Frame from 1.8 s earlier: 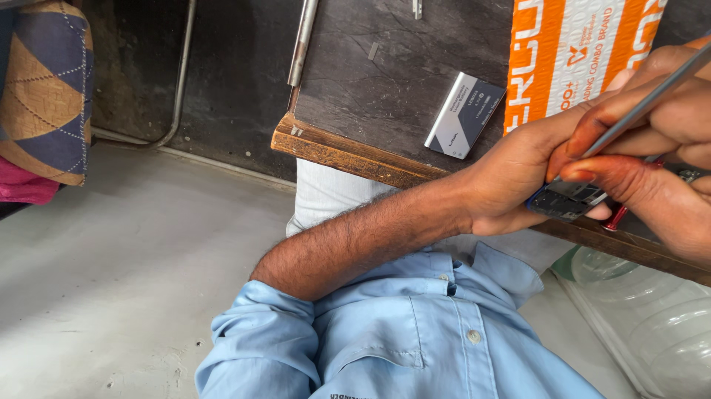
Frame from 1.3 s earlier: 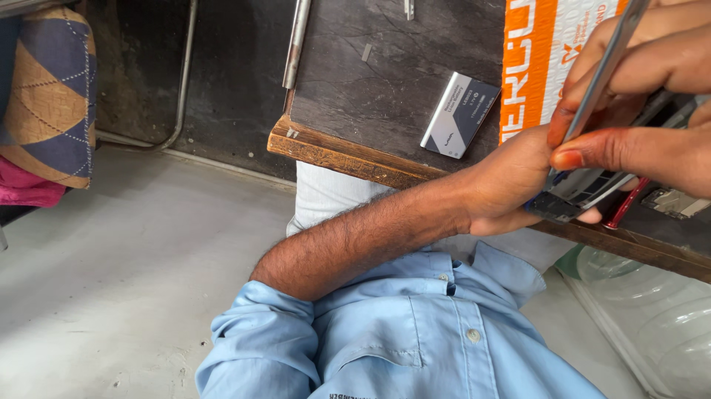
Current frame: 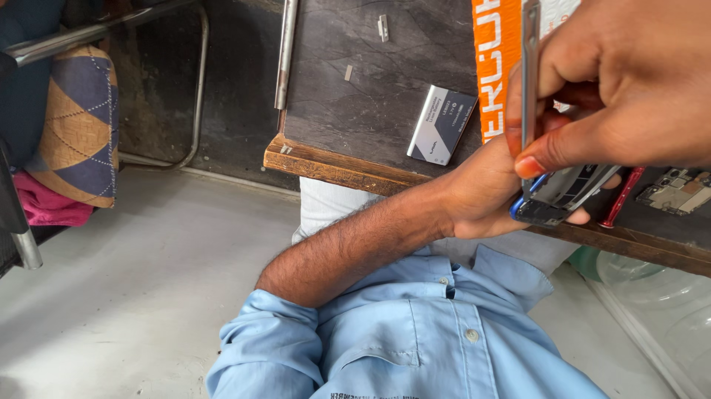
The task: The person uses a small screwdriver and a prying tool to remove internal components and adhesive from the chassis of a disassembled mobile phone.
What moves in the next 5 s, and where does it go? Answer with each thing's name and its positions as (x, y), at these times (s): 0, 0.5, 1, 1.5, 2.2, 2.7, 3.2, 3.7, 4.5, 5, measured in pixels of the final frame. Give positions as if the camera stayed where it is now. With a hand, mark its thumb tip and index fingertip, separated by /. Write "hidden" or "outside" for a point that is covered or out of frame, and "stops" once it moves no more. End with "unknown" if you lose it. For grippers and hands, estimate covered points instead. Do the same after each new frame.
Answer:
blue-edged phone chassis: (578, 181) (578, 184) (564, 194) (566, 183) (610, 163) (649, 57) (599, 75) (601, 69) (609, 67) (595, 81)
metal prying tool: (529, 94) (526, 92) (488, 103) (482, 91) (535, 154) (444, 60) (501, 144) (559, 232) (578, 239) (563, 239)
left hand: (572, 122)/(603, 151) (577, 157)/(600, 154) (571, 144)/(595, 151) (561, 127)/(589, 136) (560, 140)/(594, 162) (533, 89)/(599, 106) (530, 51)/(626, 49) (531, 66)/(603, 67) (547, 84)/(599, 54) (533, 77)/(589, 68)
right hand: (523, 171)/(526, 146) (513, 188)/(505, 165) (512, 177)/(506, 155) (511, 166)/(523, 140) (535, 192)/(525, 180) (559, 194)/(536, 166) (584, 227)/(584, 210) (520, 201)/(547, 174) (520, 204)/(554, 178) (520, 200)/(547, 180)

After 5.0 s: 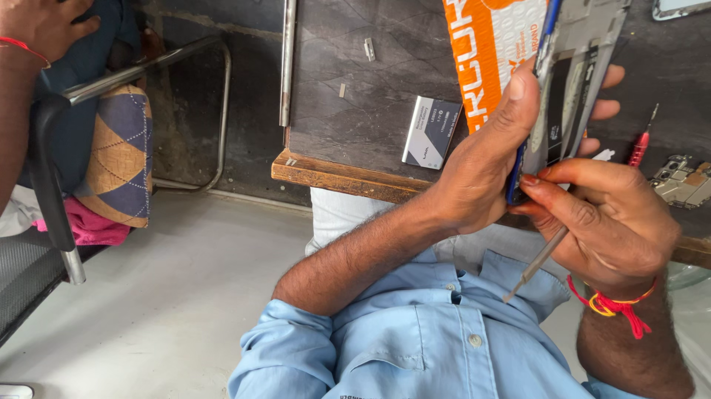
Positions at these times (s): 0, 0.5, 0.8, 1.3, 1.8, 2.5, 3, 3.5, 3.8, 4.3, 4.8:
blue-edged phone chassis: (575, 83) (576, 89) (574, 91) (573, 87) (571, 79) (531, 95) (521, 94) (517, 92) (513, 97) (504, 93) (518, 88)
metal prying tool: (558, 238) (561, 237) (560, 241) (563, 241) (703, 215) outside (686, 277) (686, 272) (689, 278) (685, 279) outside
left hand: (510, 84)/(574, 71) (518, 92)/(571, 64) (514, 94)/(572, 61) (517, 90)/(571, 66) (490, 70)/(591, 65) (456, 79)/(578, 127) (422, 92)/(572, 114) (416, 92)/(570, 119) (412, 96)/(564, 116) (408, 100)/(550, 97) (423, 87)/(566, 114)
right hand: (515, 202)/(538, 181) (513, 204)/(540, 175) (512, 203)/(540, 176) (510, 206)/(538, 178) (682, 223)/(665, 189) (671, 257)/(668, 232) (632, 233)/(653, 222) (635, 234)/(657, 218) (620, 237)/(651, 218) (611, 206)/(648, 204) (661, 183)/(639, 193)

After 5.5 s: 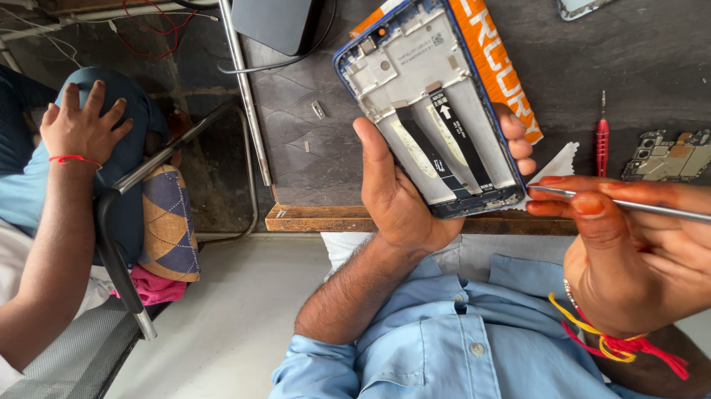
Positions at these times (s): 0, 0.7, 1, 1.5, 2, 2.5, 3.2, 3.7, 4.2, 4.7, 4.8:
blue-edged phone chassis: (432, 111) (419, 115) (417, 116) (414, 119) (410, 117) (427, 115) (416, 122) (420, 137) (420, 125) (429, 117) (423, 118)
metal prying tool: (644, 207) (632, 221) (629, 220) (621, 243) (630, 210) (621, 171) (630, 226) (630, 198) (624, 168) (626, 175) (632, 188)
left hand: (351, 129)/(477, 118) (337, 137)/(460, 113) (336, 141)/(457, 115) (334, 148)/(459, 119) (331, 146)/(455, 122) (349, 127)/(472, 124) (338, 145)/(457, 123) (341, 175)/(471, 142) (341, 154)/(474, 134) (348, 136)/(475, 127) (344, 143)/(465, 124)
right hand: (596, 190)/(592, 186) (580, 202)/(610, 191) (578, 200)/(609, 187) (550, 206)/(584, 194) (565, 186)/(581, 188) (576, 177)/(577, 183) (584, 203)/(600, 203) (557, 185)/(582, 180) (563, 167)/(567, 168) (574, 182)/(582, 175) (592, 195)/(595, 185)

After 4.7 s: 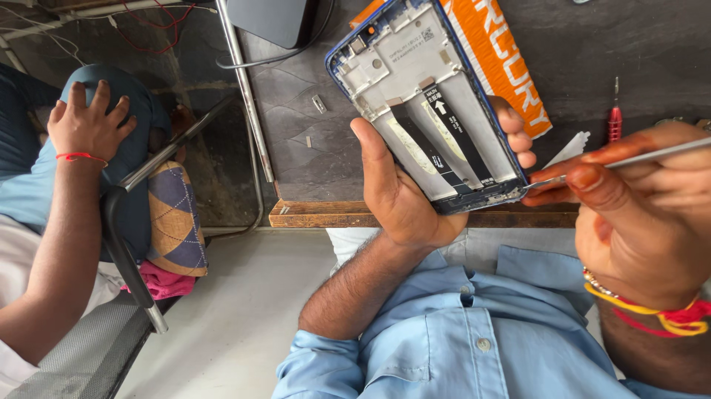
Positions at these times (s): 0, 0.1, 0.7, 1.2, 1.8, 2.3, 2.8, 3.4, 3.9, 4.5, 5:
blue-edged phone chassis: (428, 107) (422, 108) (425, 111) (425, 109) (441, 109) (451, 100) (435, 103) (447, 100) (450, 98) (457, 98) (468, 94)
metal prying tool: (633, 161) (640, 174) (628, 263) (609, 272) (594, 255) (574, 277) (533, 276) (583, 282) (552, 261) (548, 254) (543, 233)
left hand: (346, 129)/(475, 115) (342, 136)/(464, 113) (337, 135)/(467, 94) (339, 129)/(473, 87) (359, 118)/(486, 75) (375, 117)/(484, 90) (357, 115)/(470, 65) (364, 108)/(480, 76) (371, 110)/(485, 71) (377, 108)/(491, 80) (392, 106)/(492, 84)
right hand: (579, 170)/(588, 162) (598, 182)/(601, 172) (564, 225)/(591, 212) (541, 240)/(558, 218) (521, 222)/(539, 215) (516, 226)/(524, 214) (508, 230)/(510, 232) (527, 235)/(547, 232) (484, 233)/(501, 225) (483, 232)/(496, 220) (480, 220)/(485, 207)

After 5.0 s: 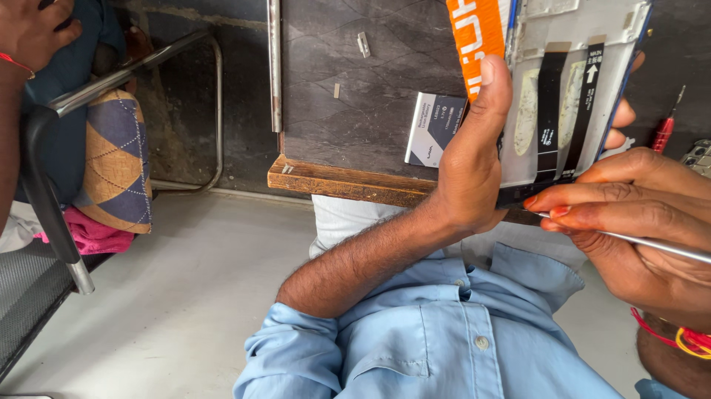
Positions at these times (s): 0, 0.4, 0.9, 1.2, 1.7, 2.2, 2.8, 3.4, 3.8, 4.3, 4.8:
blue-edged phone chassis: (569, 75) (568, 75) (569, 70) (562, 69) (563, 71) (567, 75) (576, 80) (588, 77) (599, 77) (603, 82) (605, 75)
metal prying tool: (633, 239) (633, 244) (619, 285) (560, 305) (618, 305) (677, 242) (627, 202) (617, 199) (624, 203) (626, 220) (590, 113)
left hand: (481, 69)/(586, 72) (480, 65)/(589, 73) (481, 65)/(591, 66) (475, 60)/(592, 64) (480, 61)/(593, 57) (485, 65)/(598, 53) (498, 63)/(602, 76) (514, 72)/(562, 72) (520, 75)/(569, 77) (528, 71)/(587, 79) (537, 85)/(586, 114)
right hand: (548, 215)/(568, 202) (553, 218)/(575, 208) (535, 226)/(554, 221) (524, 232)/(533, 231) (571, 231)/(582, 220) (670, 249)/(673, 236) (639, 219)/(644, 195) (576, 208)/(578, 191) (568, 217)/(565, 203) (554, 220)/(553, 195) (550, 177)/(541, 157)

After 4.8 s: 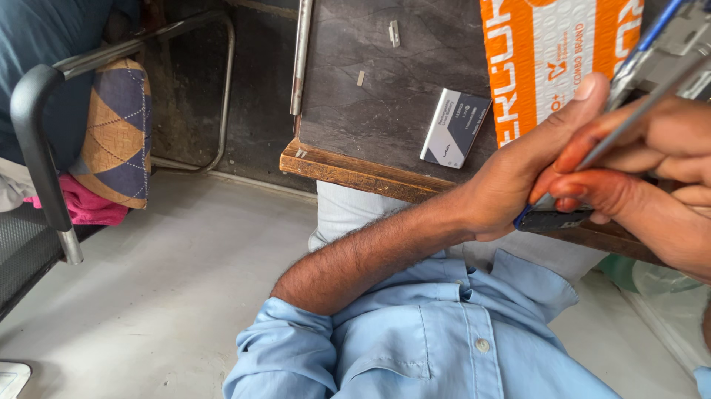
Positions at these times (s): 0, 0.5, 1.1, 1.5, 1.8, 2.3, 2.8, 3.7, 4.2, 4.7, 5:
blue-edged phone chassis: (644, 89) (641, 103) (637, 96) (655, 111) (654, 111) (620, 99) (624, 94) (629, 98) (629, 97) (606, 92) (597, 105)
metal prying tool: (624, 125) (628, 160) (613, 138) (612, 187) (547, 224) (634, 242) (573, 255) (582, 267) (573, 269) (688, 258) outside
left hand: (574, 92)/(616, 127) (596, 75)/(611, 164) (577, 85)/(639, 154) (587, 96)/(629, 130) (579, 99)/(623, 106) (554, 76)/(643, 110) (549, 87)/(625, 105) (562, 104)/(627, 128) (564, 103)/(625, 126) (510, 79)/(644, 74) (491, 118)/(639, 51)
right hand: (575, 186)/(566, 166) (580, 200)/(571, 173) (574, 193)/(561, 173) (549, 227)/(543, 205) (538, 241)/(525, 212) (613, 223)/(607, 208) (535, 222)/(559, 196) (534, 223)/(558, 205) (535, 212)/(558, 202) (603, 216)/(648, 207) (649, 226)/(637, 183)

